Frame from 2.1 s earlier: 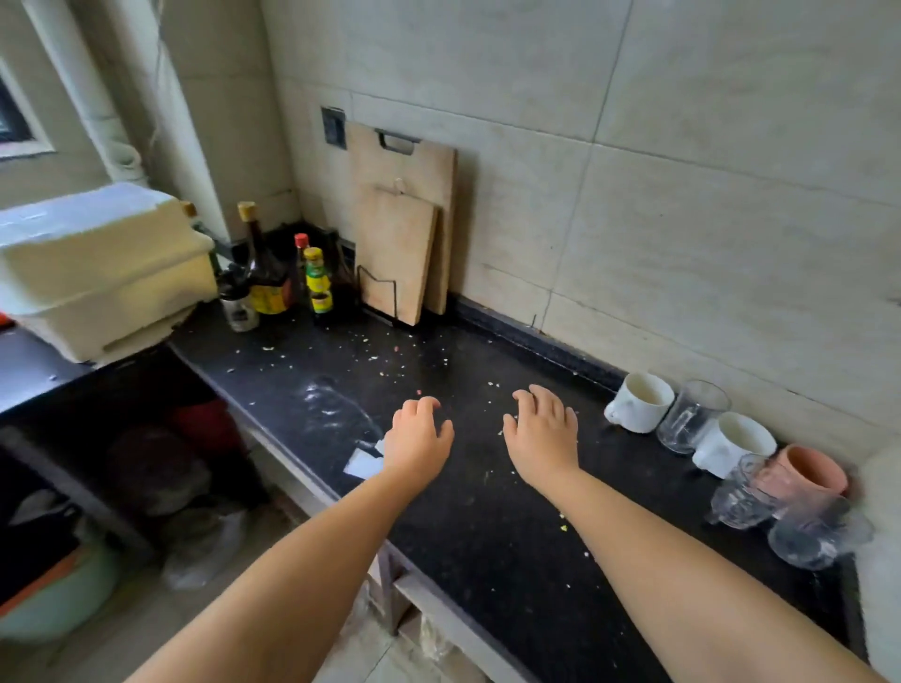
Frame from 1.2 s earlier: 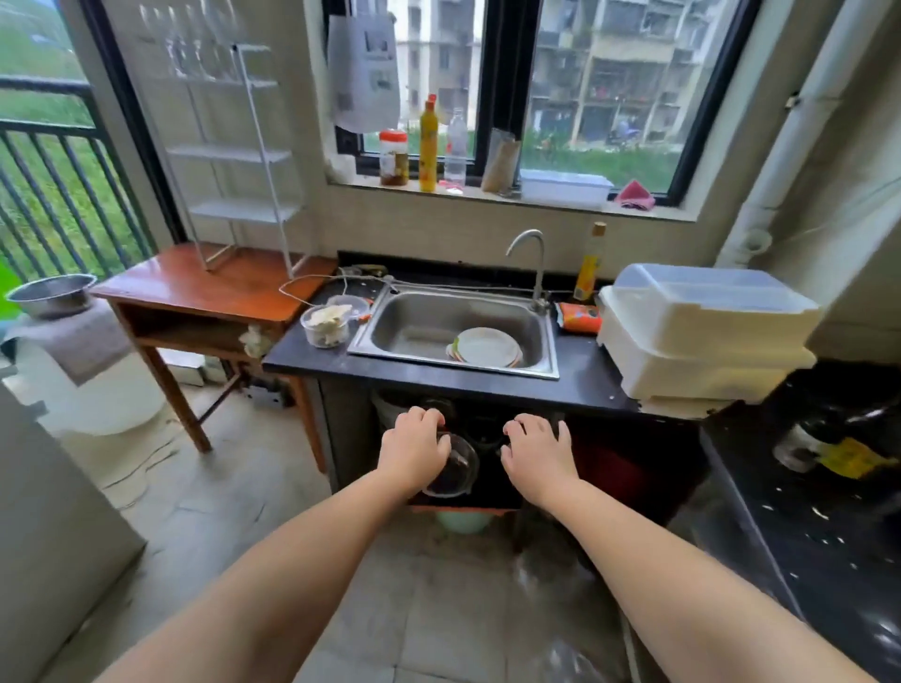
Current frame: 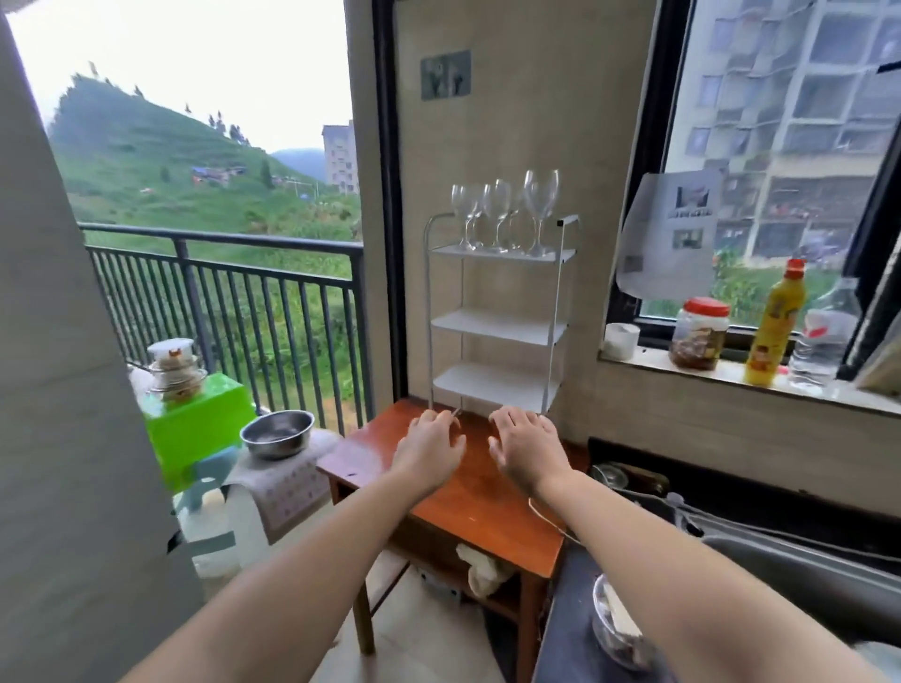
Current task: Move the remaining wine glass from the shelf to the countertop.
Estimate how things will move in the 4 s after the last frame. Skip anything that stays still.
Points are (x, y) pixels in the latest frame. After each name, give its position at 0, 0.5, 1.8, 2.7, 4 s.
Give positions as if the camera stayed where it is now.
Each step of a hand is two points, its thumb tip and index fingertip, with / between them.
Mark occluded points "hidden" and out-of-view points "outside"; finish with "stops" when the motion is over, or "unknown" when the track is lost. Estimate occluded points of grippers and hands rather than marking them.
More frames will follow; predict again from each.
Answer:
small wine glass: (496, 215) (496, 215) (517, 200) outside hidden
large wine glass: (541, 208) (541, 208) (569, 201) hidden hidden
left hand: (461, 433)/(455, 426) (478, 266)/(479, 270) (526, 216)/(534, 230) outside unknown
right hand: (490, 436)/(492, 418) (502, 264)/(507, 254) (554, 220)/(553, 230) unknown

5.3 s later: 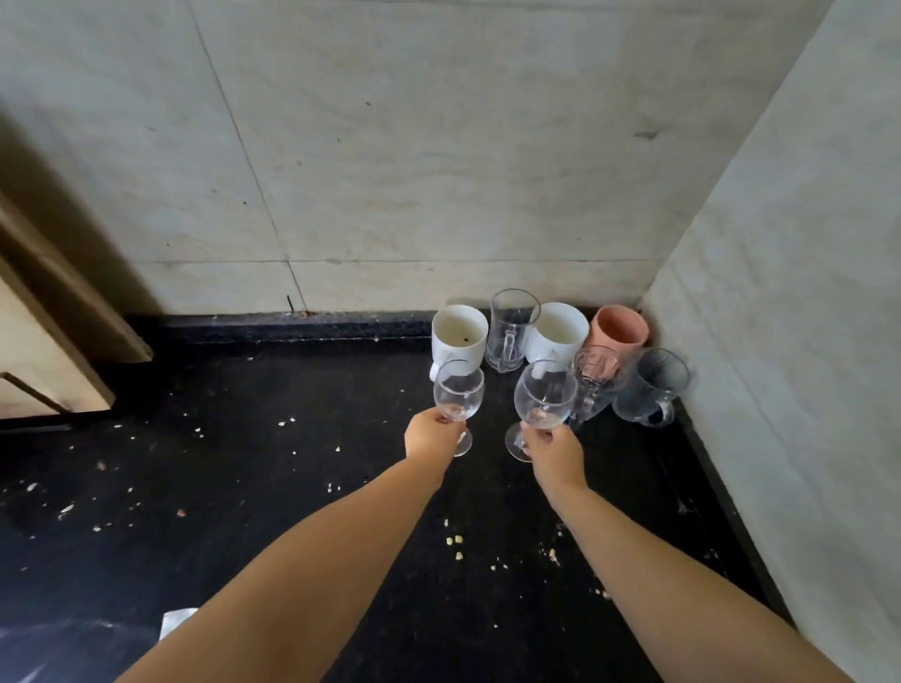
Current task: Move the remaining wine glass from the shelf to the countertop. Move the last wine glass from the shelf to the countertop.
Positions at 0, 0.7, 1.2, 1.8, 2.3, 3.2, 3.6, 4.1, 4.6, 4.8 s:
large wine glass: (541, 404) (526, 384) stops
left hand: (456, 424)/(462, 429) (469, 403)/(474, 403) (453, 422)/(436, 407) (312, 536)/(311, 500) unknown
right hand: (525, 422)/(525, 427) (512, 401)/(512, 402) (511, 405)/(526, 400) (431, 485)/(414, 454) outside unknown

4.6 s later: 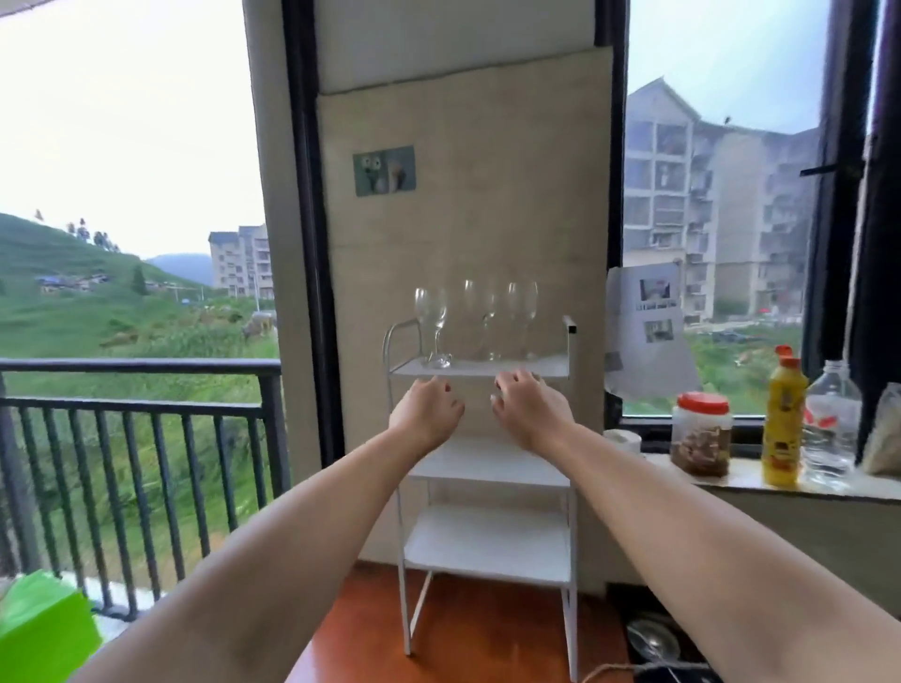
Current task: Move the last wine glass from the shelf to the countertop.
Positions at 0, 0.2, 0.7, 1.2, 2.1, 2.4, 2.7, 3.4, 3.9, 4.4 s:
small wine glass: (431, 323) (431, 323) (435, 322) (432, 314) outside outside hidden hidden hidden hidden
small wine glass: (522, 315) (522, 315) (524, 316) (518, 294) outside outside hidden hidden hidden hidden
left hand: (452, 401)/(445, 404) (442, 337)/(438, 341) (442, 339)/(447, 338) (446, 334)/(451, 331) outside outside unknown
right hand: (497, 390)/(502, 387) (503, 322)/(510, 316) (513, 331)/(520, 323) (504, 312)/(500, 315) outside outside unknown

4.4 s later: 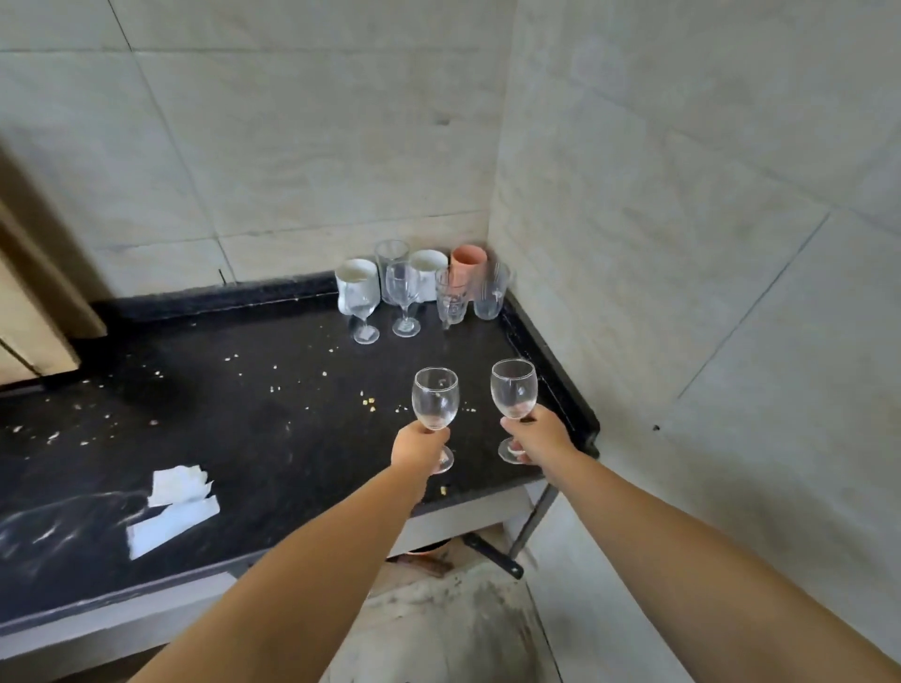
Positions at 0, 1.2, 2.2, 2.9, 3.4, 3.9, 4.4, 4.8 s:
small wine glass: (436, 413) (468, 326) stops
small wine glass: (514, 404) (507, 325) stops
left hand: (443, 431)/(445, 429) (473, 343)/(475, 342) (378, 429)/(378, 419) outside unknown
right hand: (503, 419)/(504, 414) (494, 339)/(497, 333) (444, 407)/(437, 395) outside unknown

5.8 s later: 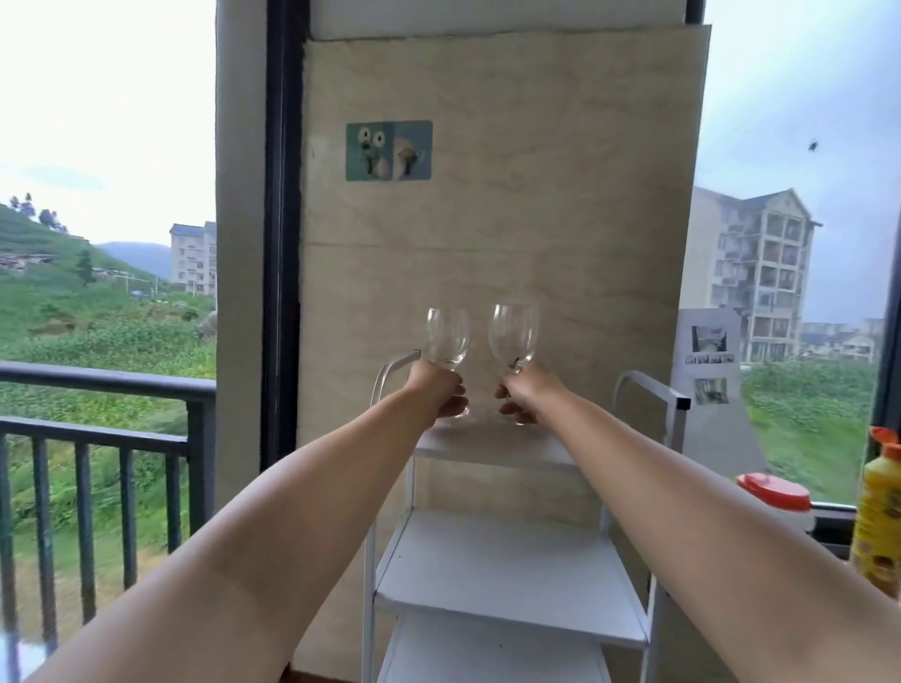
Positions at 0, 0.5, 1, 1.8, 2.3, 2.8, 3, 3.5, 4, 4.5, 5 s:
small wine glass: (449, 356) (414, 405) outside hidden hidden hidden hidden hidden hidden hidden hidden
large wine glass: (514, 353) (577, 398) outside hidden hidden hidden hidden hidden hidden hidden hidden
left hand: (457, 383)/(460, 385) (428, 443)/(442, 447) outside unknown
right hand: (506, 373)/(498, 380) (538, 419)/(521, 452) outside unknown

